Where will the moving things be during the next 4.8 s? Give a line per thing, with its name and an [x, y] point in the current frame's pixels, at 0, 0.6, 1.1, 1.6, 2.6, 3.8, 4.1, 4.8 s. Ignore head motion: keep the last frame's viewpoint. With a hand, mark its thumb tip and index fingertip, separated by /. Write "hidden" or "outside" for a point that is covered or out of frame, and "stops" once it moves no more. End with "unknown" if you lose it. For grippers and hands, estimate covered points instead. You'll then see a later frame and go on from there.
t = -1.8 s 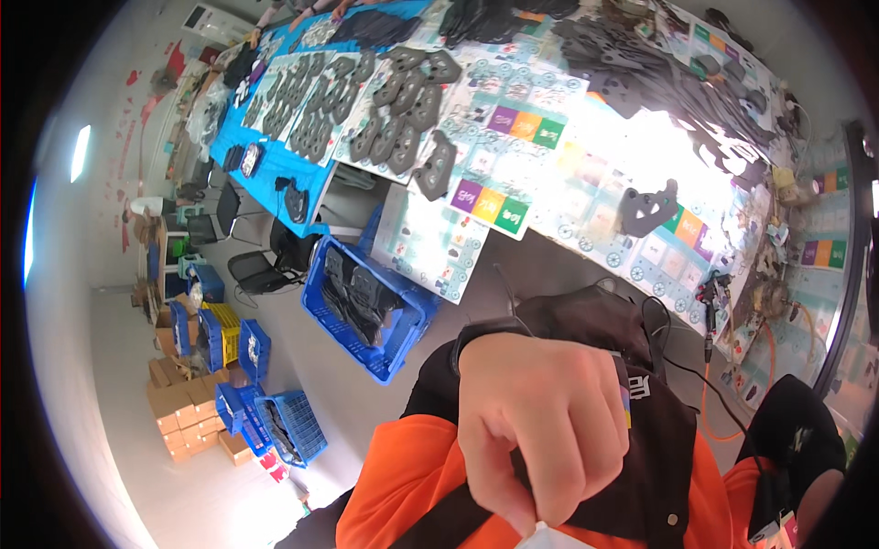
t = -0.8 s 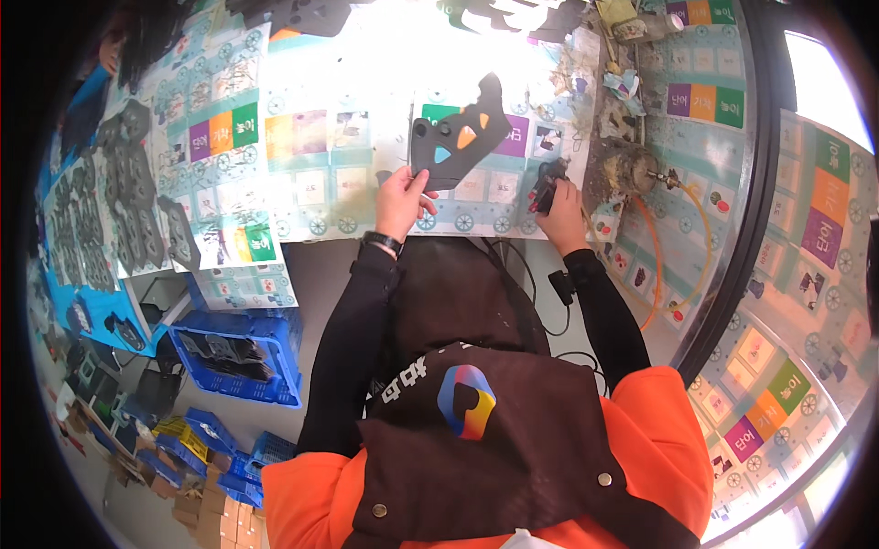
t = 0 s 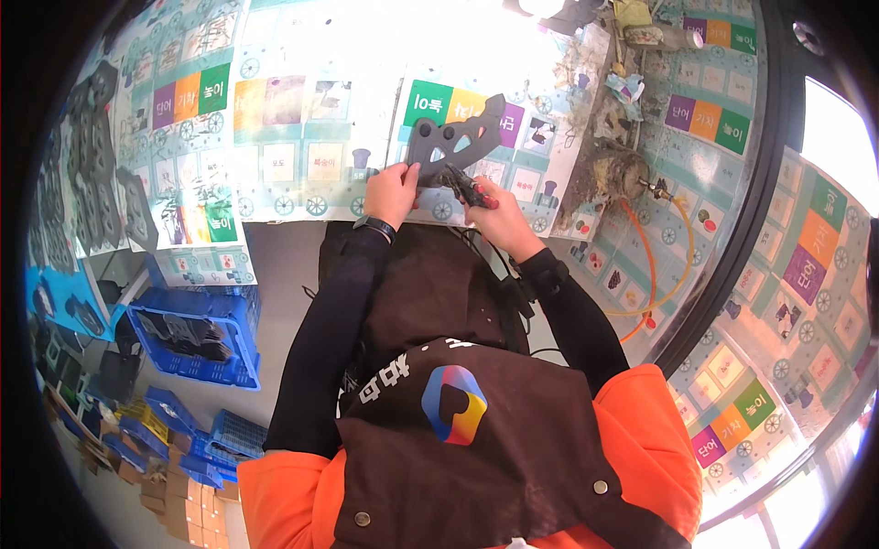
black spray gun with hose: [467, 188] [464, 182] [468, 181] [494, 169] [513, 154] [485, 177] [483, 168] [485, 184]
right hand: [474, 212]/[468, 200] [467, 203]/[464, 194] [473, 205]/[470, 196] [495, 194]/[494, 186] [508, 176]/[508, 166] [487, 198]/[485, 191] [483, 192]/[482, 184] [484, 211]/[476, 190]

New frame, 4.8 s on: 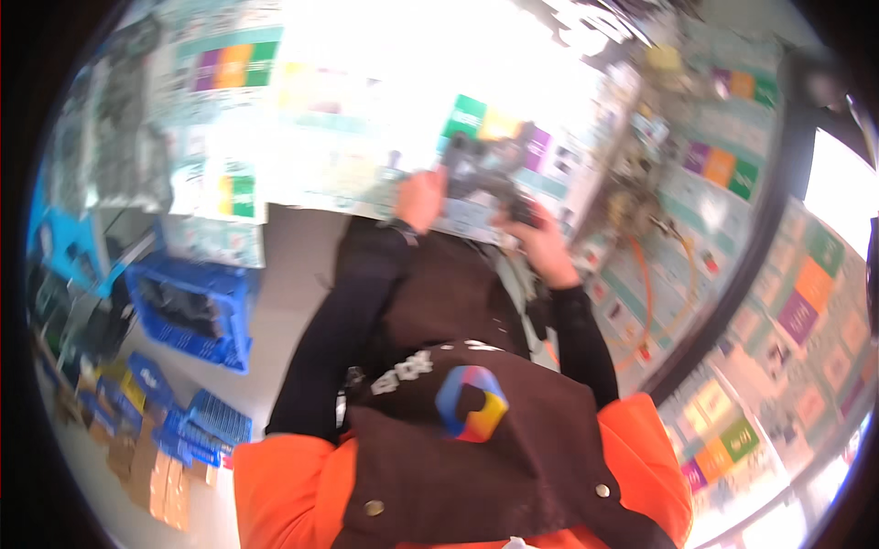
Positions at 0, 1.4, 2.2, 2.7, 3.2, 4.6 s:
dark grey shoe panel with cut-outs: [483, 161] hidden hidden [174, 88] stops
black spray gun with hose: [514, 203] [565, 231] [562, 228] [577, 190] [575, 178] [564, 238]
left hand: [442, 172]/[438, 193] [164, 9]/[168, 9] unknown
right hand: [510, 228]/[505, 207] [559, 254]/[560, 232] [555, 258]/[553, 232] [574, 211]/[567, 192] [572, 202]/[572, 176] [555, 261]/[560, 242]

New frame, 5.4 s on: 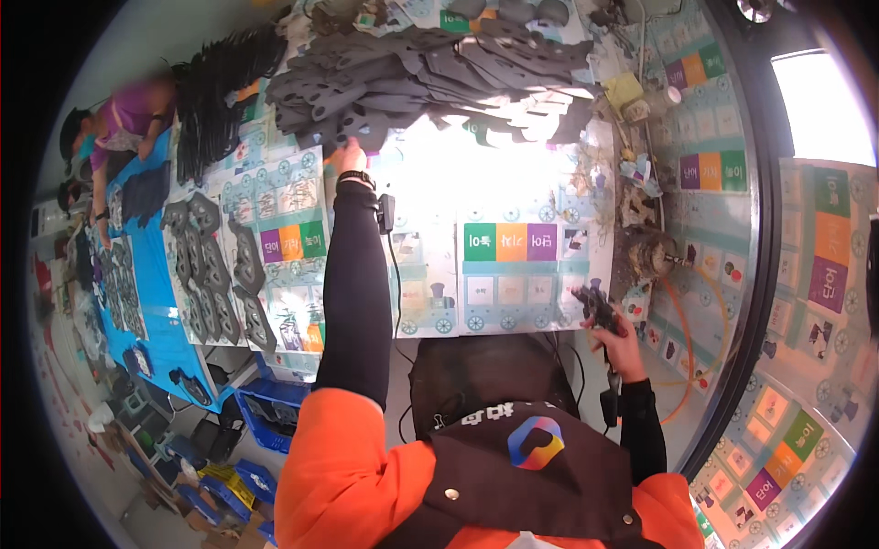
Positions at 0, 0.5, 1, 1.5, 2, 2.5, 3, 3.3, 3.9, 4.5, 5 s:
black spray gun with hose: [597, 309] [574, 301] [546, 305] [535, 300] [542, 297] [544, 294] [559, 285] [568, 276] [574, 264] [570, 273] [558, 275]
left hand: [363, 137]/[354, 138] [493, 269]/[487, 274] [502, 293]/[498, 308] stops
right hand: [597, 327]/[600, 299] [577, 324]/[571, 301] [549, 326]/[544, 312] [541, 321]/[538, 308] [543, 317]/[541, 308] [546, 315]/[543, 308] [559, 306]/[557, 300] [567, 298]/[566, 291] [570, 286]/[568, 278] [567, 294]/[565, 284] [559, 296]/[556, 289]

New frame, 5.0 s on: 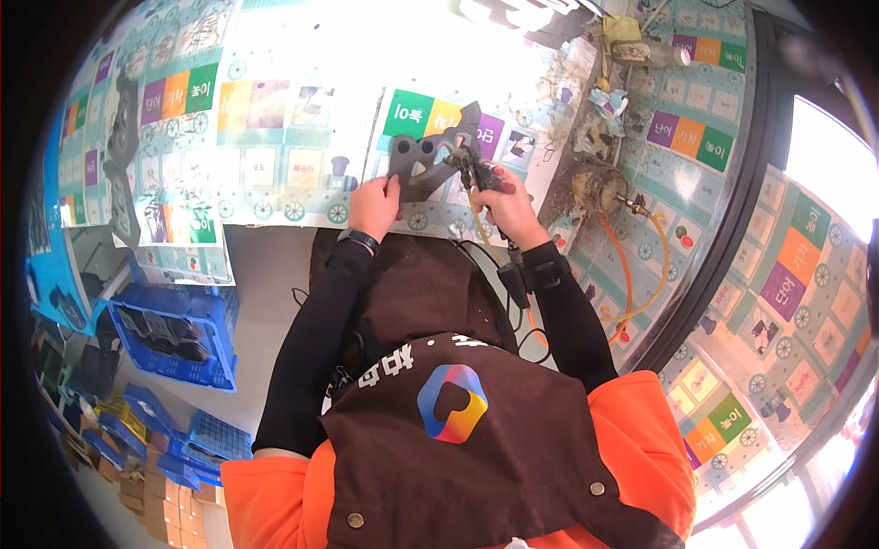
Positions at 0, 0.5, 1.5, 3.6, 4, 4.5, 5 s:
black spray gun with hose: [478, 172] [465, 180] [517, 184] [522, 193] stops
dark grey shoe panel with cut-outs: [433, 156] [434, 155] [436, 160] [440, 295] [423, 304] [134, 382] [167, 412]
left hand: [397, 177]/[397, 197] [397, 176]/[396, 197] [377, 206]/[387, 212] [417, 254]/[424, 248] [375, 269]/[384, 255] [102, 374]/[114, 355] [154, 422]/[153, 406]
right hand: [480, 196]/[477, 187] [471, 206]/[468, 198] [521, 205]/[544, 171] [571, 219]/[579, 216] [568, 217]/[572, 213] [387, 157]/[396, 141] [270, 72]/[266, 63]

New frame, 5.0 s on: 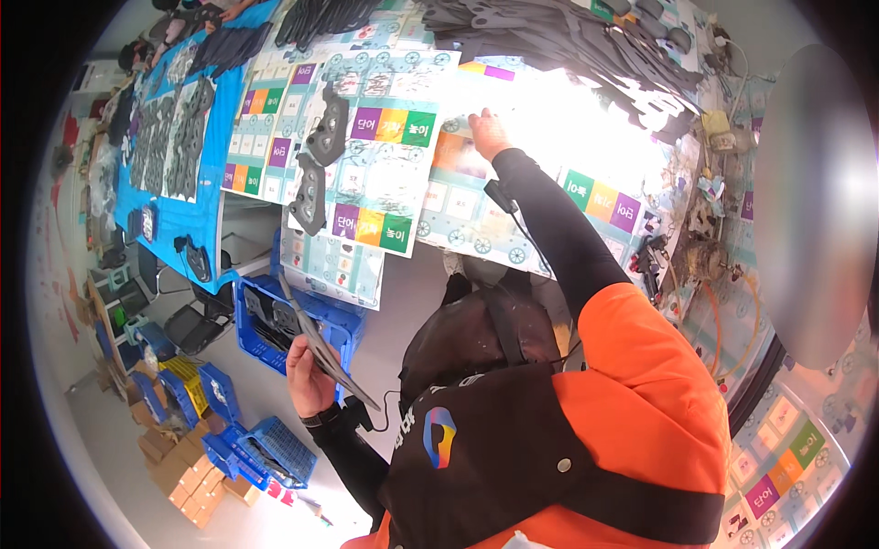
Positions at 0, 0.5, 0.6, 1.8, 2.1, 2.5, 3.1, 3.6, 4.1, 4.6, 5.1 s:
dark grey shoe panel with cut-outs: [324, 350] [364, 311] [389, 324] [501, 440] [506, 456] [504, 459] [523, 438] [532, 459] [578, 358] [461, 245] [600, 275]
left hand: [304, 352]/[312, 339] [358, 282]/[374, 279] [393, 265]/[411, 264] [481, 328]/[498, 327] [488, 337]/[502, 336] [493, 337]/[507, 330] [508, 336]/[521, 331] [507, 333]/[524, 331] [518, 285]/[536, 280] [430, 211]/[446, 198] [560, 231]/[562, 221]
right hand: [476, 134]/[472, 125] [452, 225]/[449, 202] [463, 275]/[460, 249] [536, 355]/[545, 344] [536, 368]/[546, 359] [537, 374]/[543, 365] [558, 366]/[557, 351] [548, 366]/[573, 375] [687, 264]/[695, 258] [685, 288]/[685, 291] [670, 249]/[650, 243]

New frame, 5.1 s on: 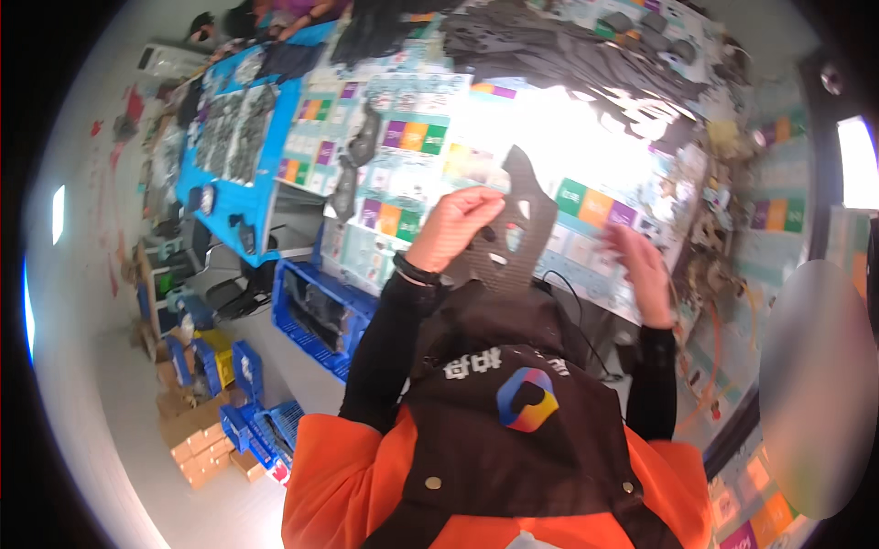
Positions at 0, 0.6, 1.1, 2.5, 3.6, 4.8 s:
black spray gun with hose: [643, 274] [643, 274] [643, 274] [643, 278] [594, 262] [582, 249]
dark grey shoe panel with cut-outs: [511, 231] [457, 195] [370, 200] [373, 191] stops
dark grey shoe panel with cut-outs: hidden hidden hidden [526, 68] [579, 240] [579, 239]
left hand: [495, 203]/[502, 198] [430, 218]/[453, 217] [368, 223]/[375, 215] [502, 45]/[507, 60] [551, 248]/[548, 267] [551, 246]/[551, 265]
right hand: [633, 236]/[616, 233] [510, 181]/[501, 187] [477, 198]/[479, 200] [637, 325]/[645, 314] [598, 282]/[591, 267] [582, 266]/[583, 259]

